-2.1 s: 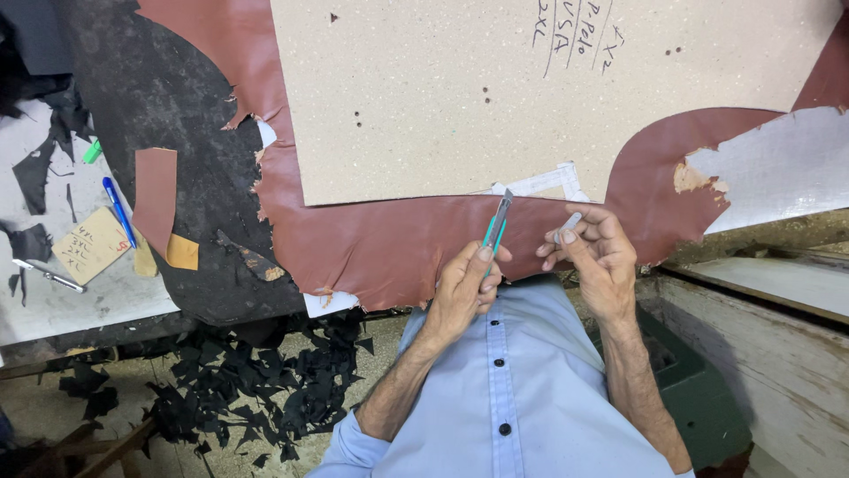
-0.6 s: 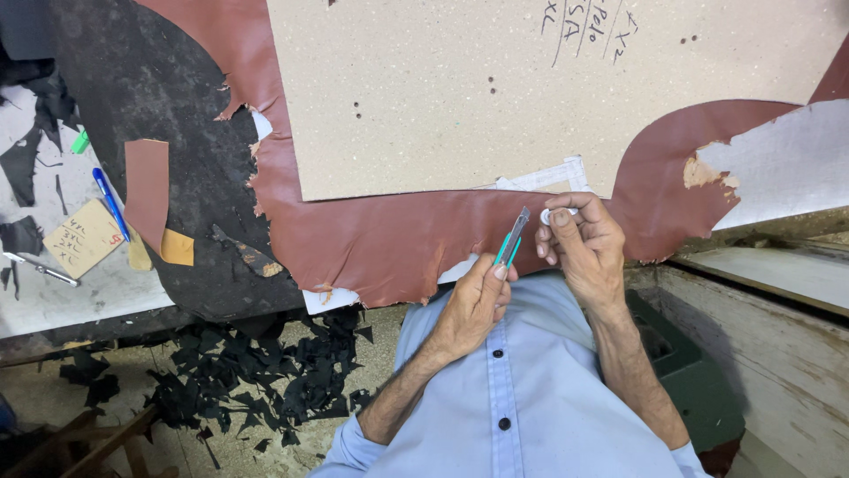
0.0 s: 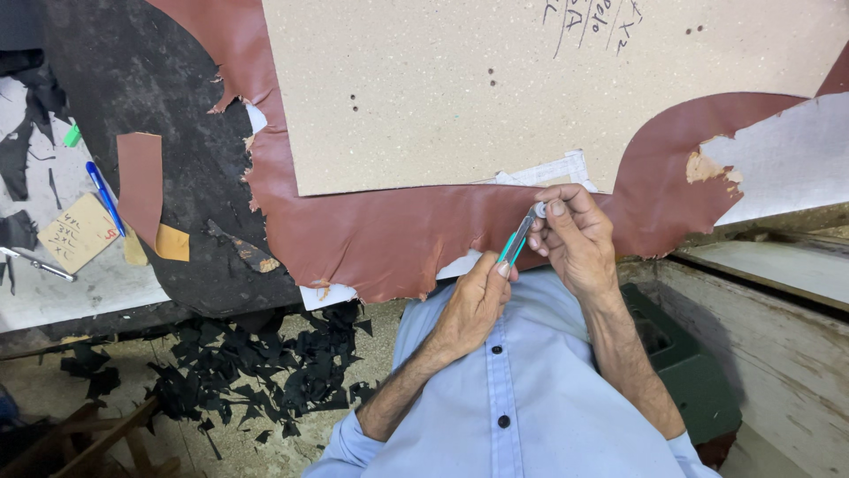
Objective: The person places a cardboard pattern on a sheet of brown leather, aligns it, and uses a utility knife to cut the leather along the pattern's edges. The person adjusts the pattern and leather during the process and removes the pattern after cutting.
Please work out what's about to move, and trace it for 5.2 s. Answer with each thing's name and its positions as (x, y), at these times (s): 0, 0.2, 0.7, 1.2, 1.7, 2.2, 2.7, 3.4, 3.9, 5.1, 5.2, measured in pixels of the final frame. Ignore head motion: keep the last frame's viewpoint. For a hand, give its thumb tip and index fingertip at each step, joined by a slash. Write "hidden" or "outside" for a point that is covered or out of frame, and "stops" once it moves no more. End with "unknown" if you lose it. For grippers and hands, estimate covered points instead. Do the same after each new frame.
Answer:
teal utility knife: (513, 244) (514, 245) (515, 245) (517, 246) (520, 248) (521, 251) (518, 255) (495, 269) (521, 251) (520, 221) (509, 216)
small grey knife end cap: (540, 210) (539, 209) (541, 210) (543, 212) (545, 214) (546, 216) (560, 219) (801, 368) (570, 301) (570, 266) (557, 261)
left hand: (504, 266)/(512, 284) (504, 266)/(511, 284) (505, 266)/(510, 283) (506, 267)/(511, 284) (507, 269)/(513, 286) (508, 270)/(513, 291) (506, 273)/(511, 294) (490, 302)/(509, 276) (513, 285)/(528, 277) (536, 236)/(539, 214) (524, 232)/(529, 212)
right hand: (557, 203)/(543, 199) (555, 205)/(543, 200) (556, 206)/(544, 201) (555, 209)/(546, 203) (560, 209)/(548, 205) (562, 206)/(551, 207) (579, 210)/(565, 211) (797, 374)/(816, 383) (566, 308)/(571, 300) (574, 275)/(561, 244) (559, 271)/(548, 240)

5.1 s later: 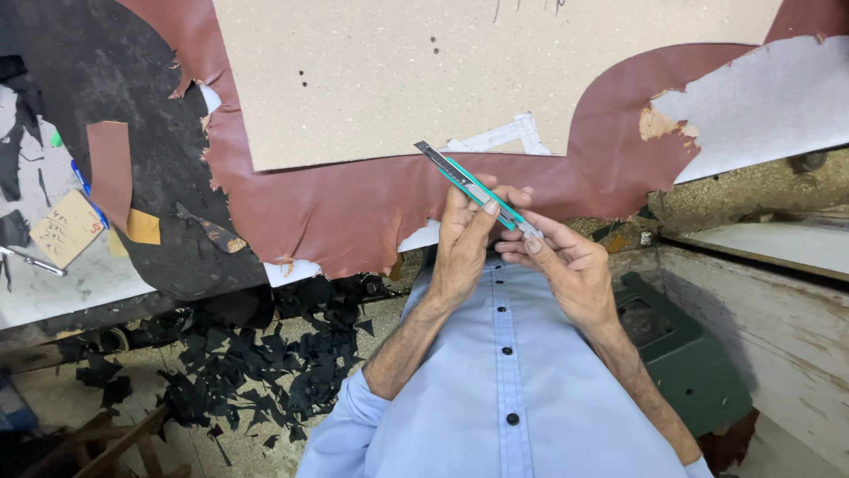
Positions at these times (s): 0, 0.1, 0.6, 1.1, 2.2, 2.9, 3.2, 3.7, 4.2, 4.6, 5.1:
teal utility knife: (478, 190) (466, 186) (421, 181) (465, 179) (697, 163) outside outside outside outside outside (761, 147)
small grey knife end cap: (532, 234) (517, 229) (480, 219) (522, 208) hidden hidden hidden hidden hidden hidden hidden
left hand: (491, 203)/(494, 181) (479, 199)/(483, 179) (434, 194)/(439, 175) (488, 188)/(493, 175) (530, 175)/(521, 126) (554, 85)/(509, 23) (641, 51)/outside (690, 40)/outside (696, 47)/outside stops
right hand: (535, 242)/(523, 213) (519, 238)/(508, 209) (478, 223)/(469, 199) (518, 209)/(508, 181) (655, 163)/(639, 165) outside outside outside outside outside (755, 148)/(777, 126)

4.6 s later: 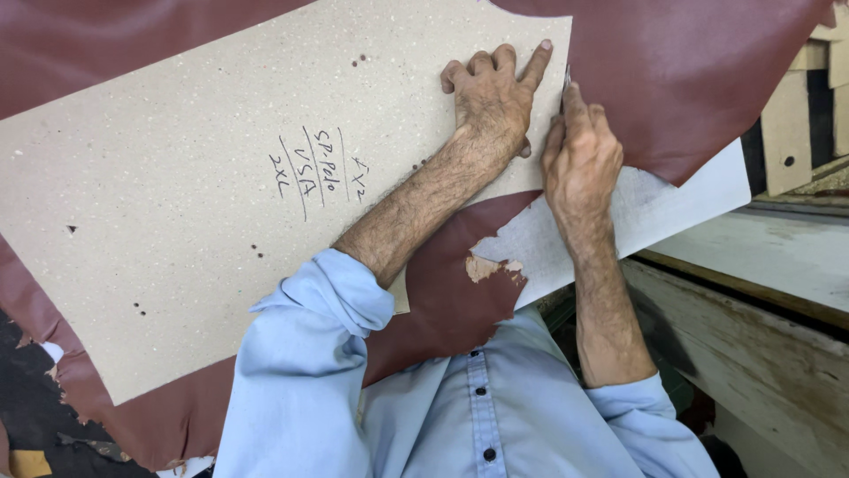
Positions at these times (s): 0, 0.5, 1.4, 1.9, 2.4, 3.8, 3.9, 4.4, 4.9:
teal utility knife: (566, 104) (586, 253) outside (756, 84) (651, 125) (573, 164) (622, 142) (517, 1) outside
brown leather sheet: (192, 412) (192, 412) outside outside stops
left hand: (522, 158)/(542, 46) (524, 151)/(544, 39) (494, 158)/(523, 59) (496, 160)/(520, 61) (503, 162)/(525, 64) (514, 168)/(541, 38) (513, 165)/(541, 40) (468, 119)/outside (474, 122)/outside
right hand: (569, 117)/(576, 88) (582, 255)/(595, 233) outside (735, 97)/(771, 52) (641, 139)/(647, 93) (576, 156)/(577, 128) (611, 148)/(620, 119) (518, 5)/outside outside

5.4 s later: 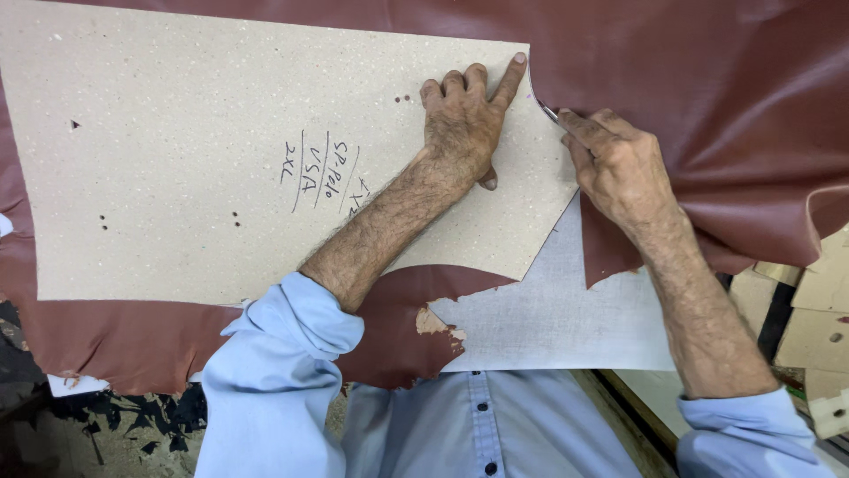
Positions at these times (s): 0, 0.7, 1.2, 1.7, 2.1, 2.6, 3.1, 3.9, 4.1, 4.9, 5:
teal utility knife: (573, 127) (634, 161) (651, 162) (638, 215) (477, 251) (406, 268) (405, 272) (469, 253) (474, 266) (467, 258) (479, 263)
left hand: (490, 187)/(516, 58) (478, 193)/(506, 62) (483, 180)/(506, 54) (486, 224)/(480, 162) (349, 286)/(329, 223) (361, 250)/(361, 192) (354, 260)/(352, 205) (353, 295)/(345, 216) (354, 302)/(344, 216) (356, 310)/(343, 221) (355, 310)/(343, 222)
right hand: (569, 139)/(563, 114) (643, 173)/(617, 150) (658, 168)/(636, 146) (635, 224)/(643, 202) (470, 264)/(446, 259) (408, 300)/(383, 301) (404, 301)/(384, 298) (445, 268)/(423, 256) (453, 271)/(432, 259) (441, 270)/(422, 262) (450, 271)/(434, 261)

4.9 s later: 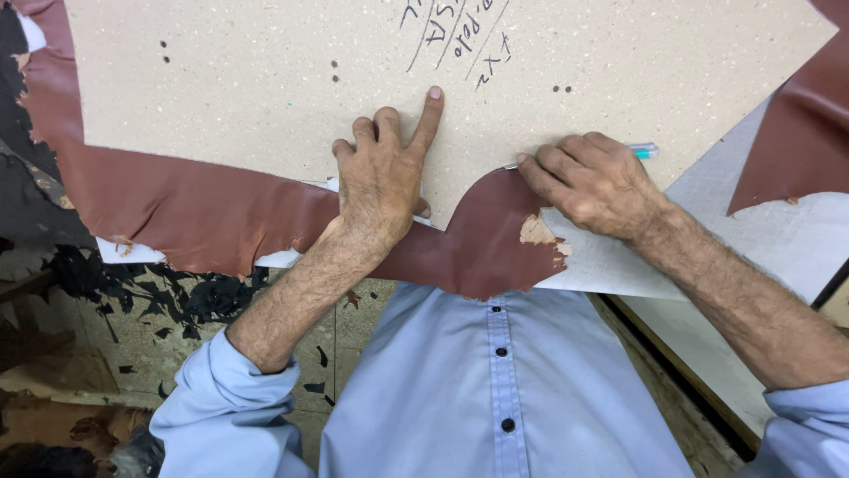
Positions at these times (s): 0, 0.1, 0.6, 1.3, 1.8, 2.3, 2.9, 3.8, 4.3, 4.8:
teal utility knife: (584, 159) (596, 167) (645, 194) (710, 266) (674, 208) (518, 236) (428, 221) outside hidden hidden
left hand: (425, 210)/(436, 98) (425, 210)/(435, 99) (415, 215)/(429, 102) (415, 207)/(426, 91) (412, 224)/(401, 175) (171, 137)/(142, 93) (218, 129)/(205, 81) outside outside outside
right hand: (545, 172)/(526, 159) (555, 174)/(540, 160) (632, 193)/(623, 177) (698, 250)/(712, 247) (659, 210)/(665, 196) (511, 233)/(524, 220) (422, 225)/(436, 202) outside outside outside

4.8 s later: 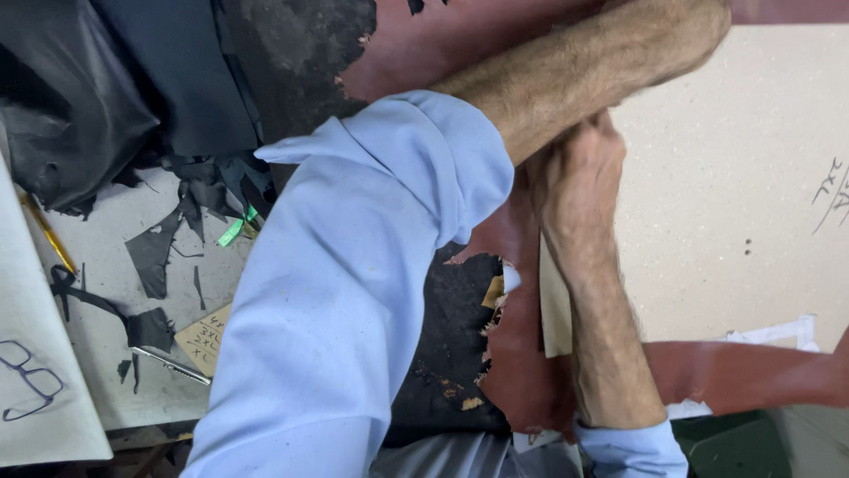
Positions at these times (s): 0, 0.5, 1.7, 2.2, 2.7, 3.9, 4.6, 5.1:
teal utility knife: hidden hidden (545, 393) (715, 421) (697, 400) (702, 422) (687, 378) (680, 368)
brown leather sheet: (690, 372) (690, 372) (690, 372) (690, 372) (646, 384) (629, 412) (626, 396) (620, 377)
left hand: (620, 87)/(651, 56) (595, 191)/(657, 150) (571, 250)/(650, 168) (563, 260)/(623, 216) (567, 277)/(621, 208) (515, 326)/(475, 291) (500, 282)/(472, 262) outside
right hand: (544, 128)/(547, 116) (529, 267)/(535, 246) (544, 395)/(553, 374) (689, 401)/(730, 383) (662, 390)/(680, 374) (670, 408)/(671, 398) (668, 368)/(689, 351) (662, 362)/(680, 349)

